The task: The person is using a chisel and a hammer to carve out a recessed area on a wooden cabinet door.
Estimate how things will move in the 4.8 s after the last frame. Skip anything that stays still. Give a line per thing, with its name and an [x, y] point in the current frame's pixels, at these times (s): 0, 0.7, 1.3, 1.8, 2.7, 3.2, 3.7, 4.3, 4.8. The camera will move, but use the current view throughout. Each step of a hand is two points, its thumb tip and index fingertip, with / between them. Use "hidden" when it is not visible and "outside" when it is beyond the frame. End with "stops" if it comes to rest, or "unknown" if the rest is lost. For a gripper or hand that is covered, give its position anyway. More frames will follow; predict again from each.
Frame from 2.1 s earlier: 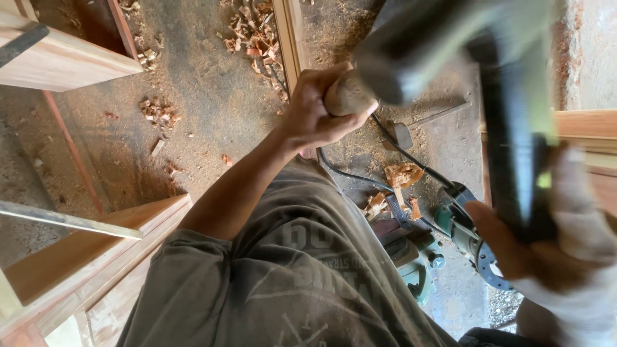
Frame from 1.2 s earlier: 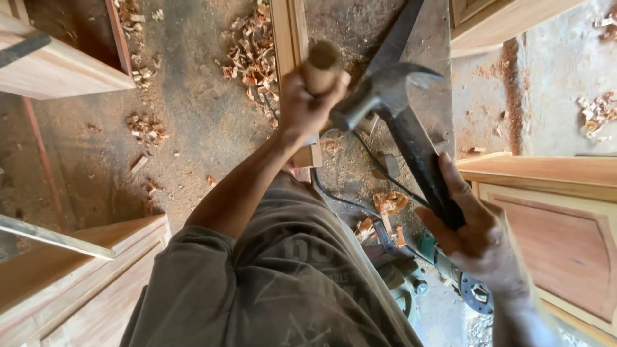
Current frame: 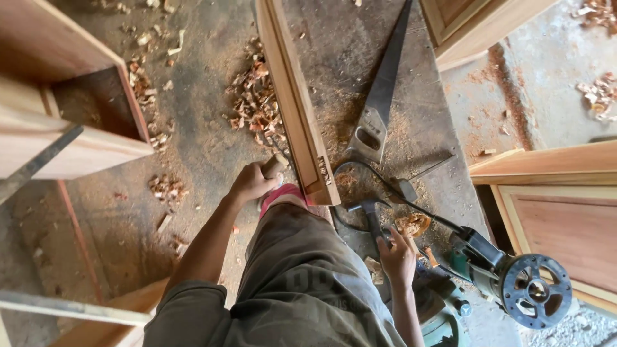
black-handled claw hammer: [374, 224] [378, 239] stops
wooden-handled chisel: [268, 172] [183, 124] [166, 96] [145, 128] [191, 97] hidden hidden [158, 41] [216, 45]
pale wooden cabinet door with arched panel: [287, 82] [287, 82] [287, 82] [287, 82] [287, 82] [287, 82] [283, 66] [244, 21] [297, 5]
left hand: [279, 180]/[273, 177] [209, 114]/[204, 113] [191, 94]/[185, 94] [174, 121]/[167, 119] [215, 90]/[212, 88] unknown
right hand: [379, 241]/[391, 228] [338, 130]/[360, 132] [357, 133]/[361, 137] [335, 127]/[325, 110] [308, 49]/[310, 40] [315, 82]/[317, 67] [275, 61]/[288, 63] [249, 51]/[262, 57] [315, 74]/[328, 78]

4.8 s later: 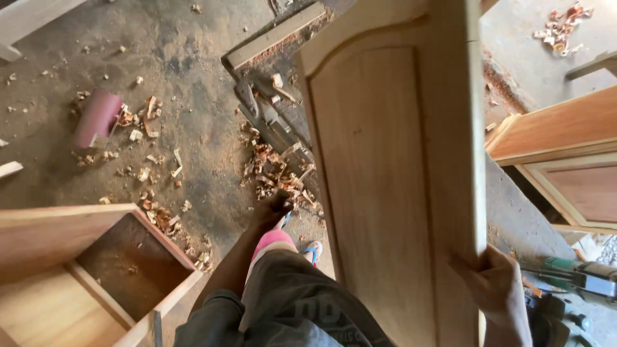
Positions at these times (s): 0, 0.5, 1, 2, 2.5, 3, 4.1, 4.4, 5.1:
black-handled claw hammer: [491, 299] [491, 299] [491, 299] [491, 299] [491, 299] [479, 296] outside outside outside
wooden-handled chisel: [281, 204] [274, 209] [246, 191] [294, 75] [420, 168] [446, 196] hidden hidden hidden
pale wooden cabinet door with arched panel: [386, 183] [390, 159] [373, 144] [418, 105] [413, 216] stops
left hand: [292, 207]/[288, 199] [285, 215]/[282, 206] [274, 179]/[258, 184] [311, 67]/[300, 67] [426, 165]/[422, 147] [449, 190]/[445, 172] unknown
right hand: [453, 257]/[459, 249] [458, 171]/[454, 171] [418, 172]/[421, 183] [369, 244]/[390, 239] [498, 327]/[514, 304] [490, 324]/[501, 309] outside outside outside

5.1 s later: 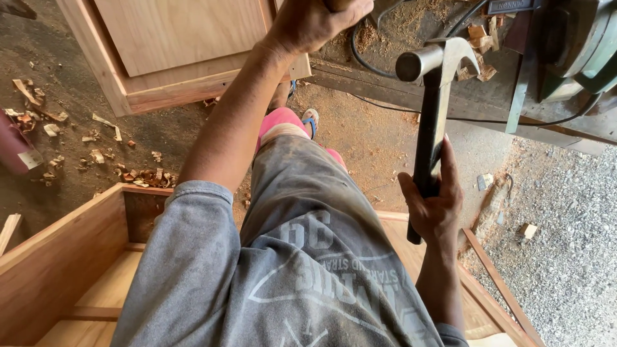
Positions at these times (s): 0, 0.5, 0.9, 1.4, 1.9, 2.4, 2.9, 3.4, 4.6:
black-handled claw hammer: [433, 120] [463, 81] [493, 52] [504, 25] [495, 12] [466, 6] outside [453, 3] outside
wooden-handled chisel: hidden [332, 8] [327, 15] [321, 22] [308, 13] hidden hidden hidden outside
right hand: [403, 178]/[447, 140] [405, 158]/[464, 118] [409, 144]/[485, 108] [412, 132]/[483, 84] [417, 123]/[473, 74] [424, 126]/[480, 78] [423, 126]/[472, 70] [422, 125]/[467, 73] [411, 121]/[445, 54]

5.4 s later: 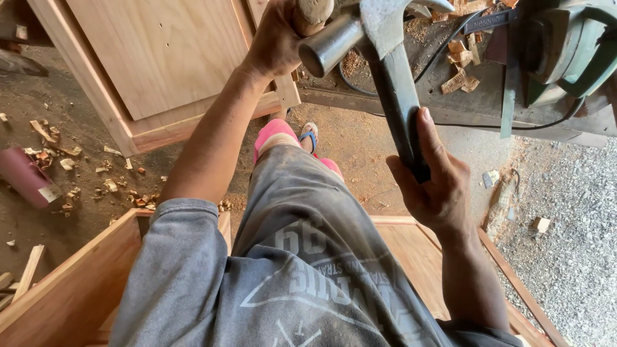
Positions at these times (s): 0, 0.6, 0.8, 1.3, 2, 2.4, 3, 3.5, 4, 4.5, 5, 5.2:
black-handled claw hammer: [395, 87] [399, 86] [394, 85] [378, 74] [357, 60] [359, 73] [366, 69] [352, 63] [388, 63] [365, 76] [421, 98] [422, 102]
wooden-handled chisel: [308, 15] [315, 22] [311, 18] [293, 27] [270, 39] [269, 55] [270, 49] [309, 52] [281, 30] [297, 60] [327, 45] [327, 47]
left hand: [337, 40]/[333, 16] [338, 51]/[336, 31] [337, 53]/[330, 23] [332, 53]/[317, 38] [307, 56]/[306, 50] [308, 61]/[301, 41] [308, 51]/[302, 59] [323, 57]/[313, 48] [307, 29]/[308, 24] [320, 64]/[319, 65] [350, 65]/[345, 46] [347, 66]/[340, 46]
right hand: [391, 162]/[425, 112] [390, 161]/[426, 110] [388, 161]/[423, 110] [375, 142]/[404, 104] [377, 147]/[396, 97] [377, 149]/[391, 94] [385, 151]/[400, 96] [392, 154]/[417, 107] [397, 152]/[421, 92] [384, 150]/[404, 100] [404, 159]/[443, 117] [406, 160]/[443, 116]

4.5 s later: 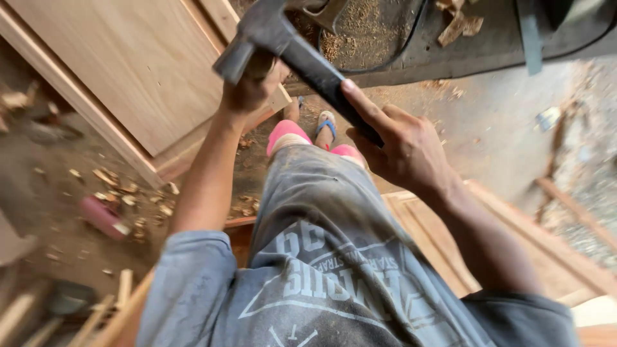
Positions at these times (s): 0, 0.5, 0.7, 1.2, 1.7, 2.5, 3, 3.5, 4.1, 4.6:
black-handled claw hammer: [308, 67] [380, 70] [383, 73] [379, 78] [360, 81] [338, 78] [336, 81] [287, 107] [303, 78] [304, 77]
wooden-handled chisel: [258, 66] [277, 43] [278, 44] [285, 50] [276, 55] [277, 60] [269, 62] [252, 71] [232, 82] [242, 81]
left hand: [282, 61]/[282, 62] [304, 56]/[295, 38] [302, 57]/[289, 40] [309, 62]/[299, 42] [307, 67]/[295, 40] [297, 72]/[287, 67] [283, 75]/[279, 72] [275, 70]/[277, 61] [264, 88]/[261, 85] [275, 83]/[272, 79]
right hand: [355, 135]/[353, 81] [383, 138]/[405, 85] [386, 139]/[407, 83] [379, 144]/[403, 92] [367, 148]/[386, 99] [350, 145]/[357, 104] [356, 145]/[369, 107] [356, 160]/[364, 114] [355, 144]/[349, 90] [351, 141]/[345, 89]

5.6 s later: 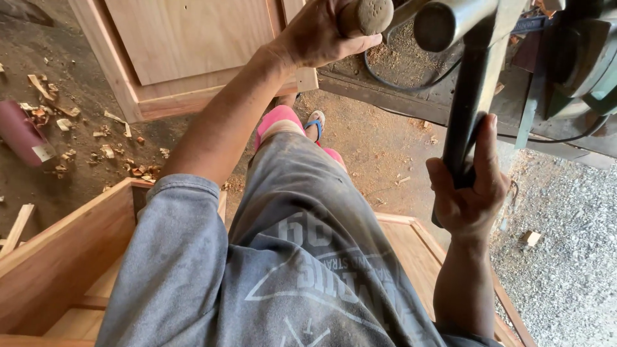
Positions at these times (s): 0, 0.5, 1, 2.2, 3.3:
black-handled claw hammer: [477, 92] [468, 96] [453, 96] [392, 59] [433, 81]
wooden-handled chisel: [361, 19] [364, 25] [358, 24] [335, 24] [348, 15]
left hand: [377, 44]/[374, 23] [380, 50]/[378, 23] [376, 49]/[381, 18] [358, 39]/[357, 16] [365, 41]/[371, 20]
right hand: [432, 158]/[493, 121] [427, 163]/[486, 127] [418, 161]/[475, 124] [392, 134]/[425, 83] [409, 154]/[454, 111]

